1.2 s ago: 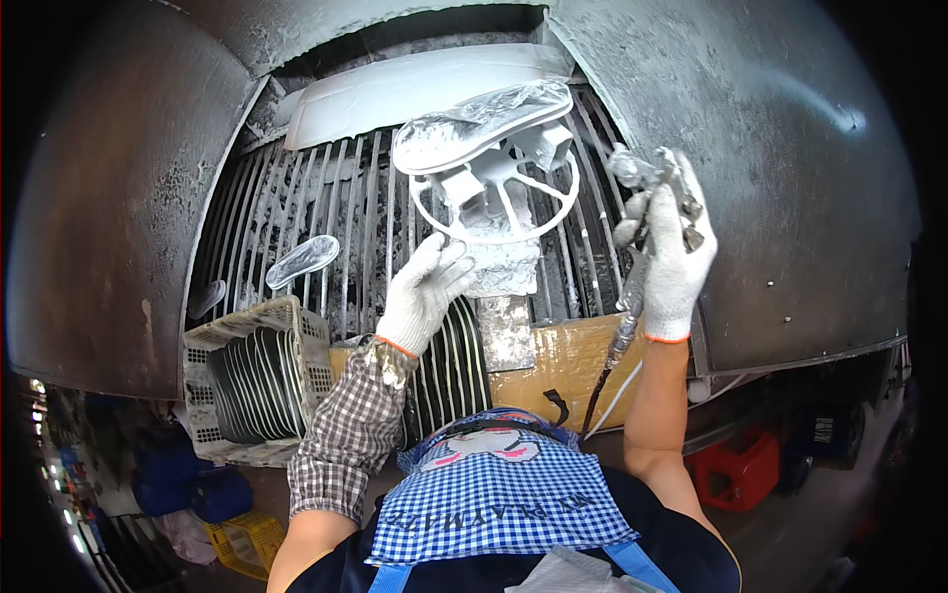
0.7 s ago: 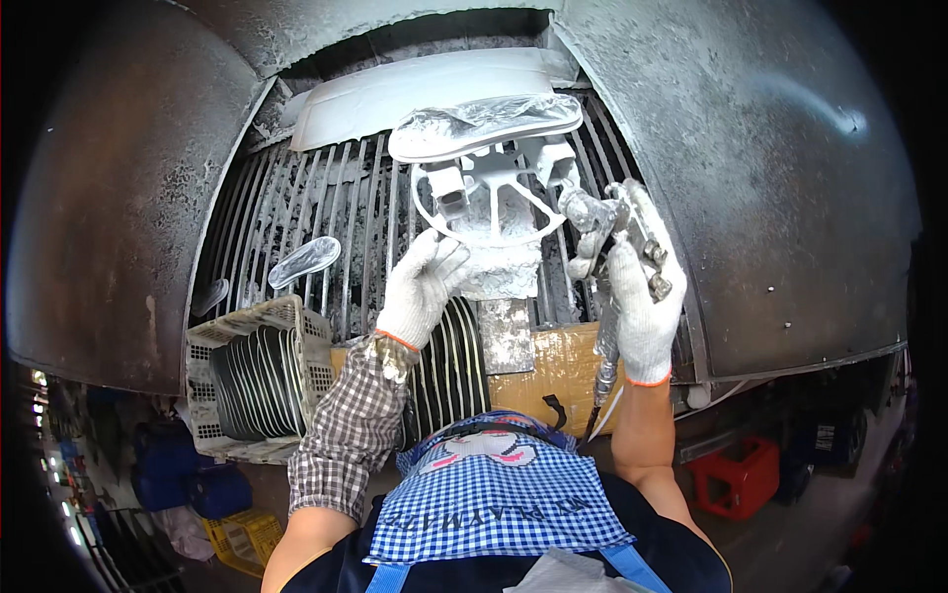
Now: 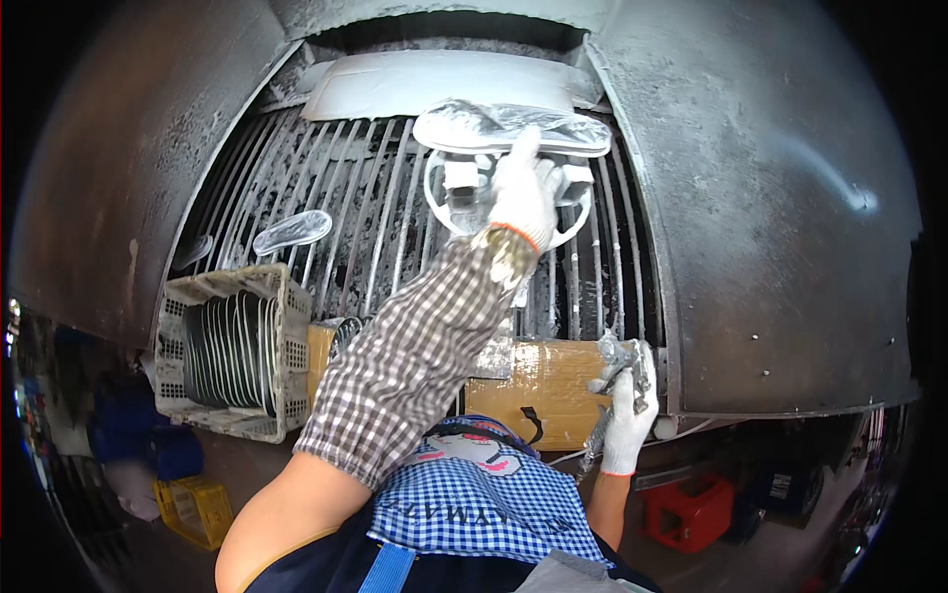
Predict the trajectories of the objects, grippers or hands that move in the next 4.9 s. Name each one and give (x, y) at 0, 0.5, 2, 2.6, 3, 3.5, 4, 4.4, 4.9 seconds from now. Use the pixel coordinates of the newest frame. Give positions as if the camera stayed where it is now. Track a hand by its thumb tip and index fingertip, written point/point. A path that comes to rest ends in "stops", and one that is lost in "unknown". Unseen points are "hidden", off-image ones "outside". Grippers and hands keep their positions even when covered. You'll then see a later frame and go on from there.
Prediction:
paint spray gun: (624, 366) (618, 368) (589, 371) (601, 376) (607, 377) (610, 379) (607, 375) (610, 321) (575, 222)
white-painted shoe sole: (511, 130) (436, 109) (360, 253) stops
black film-covered shoe sole: hidden hidden (347, 386) (409, 294) (523, 118) (529, 123) (526, 129) stops
left hand: (524, 134)/(542, 147) (464, 144)/(457, 122) (364, 339)/(366, 321) (337, 251)/(349, 226) (429, 95)/(436, 79) (451, 101)/(459, 92) (438, 109)/(431, 101) (432, 228)/(426, 211) (487, 255)/(500, 238)
right hand: (625, 373)/(639, 344) (619, 378)/(629, 350) (592, 376)/(605, 348) (595, 382)/(610, 358) (601, 381)/(618, 357) (603, 383)/(619, 360) (600, 379)/(615, 355) (608, 336)/(620, 295) (559, 250)/(574, 192)

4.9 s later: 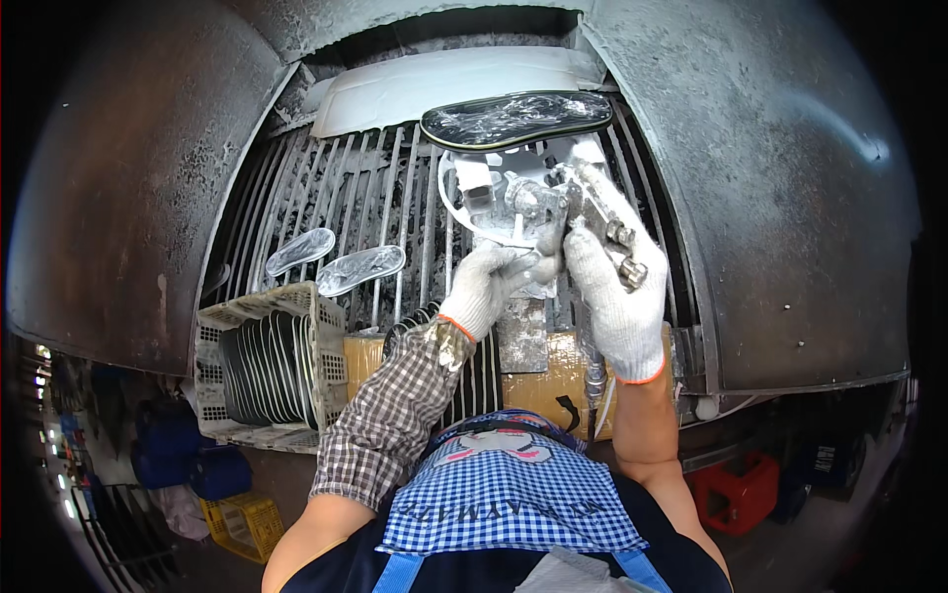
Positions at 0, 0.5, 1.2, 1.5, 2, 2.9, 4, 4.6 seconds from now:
paint spray gun: (578, 208) (613, 203) (628, 207) (658, 202) (690, 211) (698, 246) (685, 265) (649, 232)
black film-covered shoe sole: (515, 119) (514, 120) (513, 120) (518, 120) (526, 120) (533, 122) (537, 129) (529, 133)
left hand: (504, 250)/(515, 231) (504, 250)/(517, 234) (501, 251)/(512, 236) (494, 250)/(504, 233) (479, 245)/(493, 232) (436, 227)/(452, 217) (456, 236)/(478, 225) (421, 212)/(441, 207)
right hand: (565, 239)/(573, 177) (607, 220)/(613, 176) (629, 226)/(639, 182) (657, 209)/(662, 172) (698, 218)/(704, 184) (699, 253)/(703, 215) (689, 277)/(689, 232) (651, 245)/(649, 200)

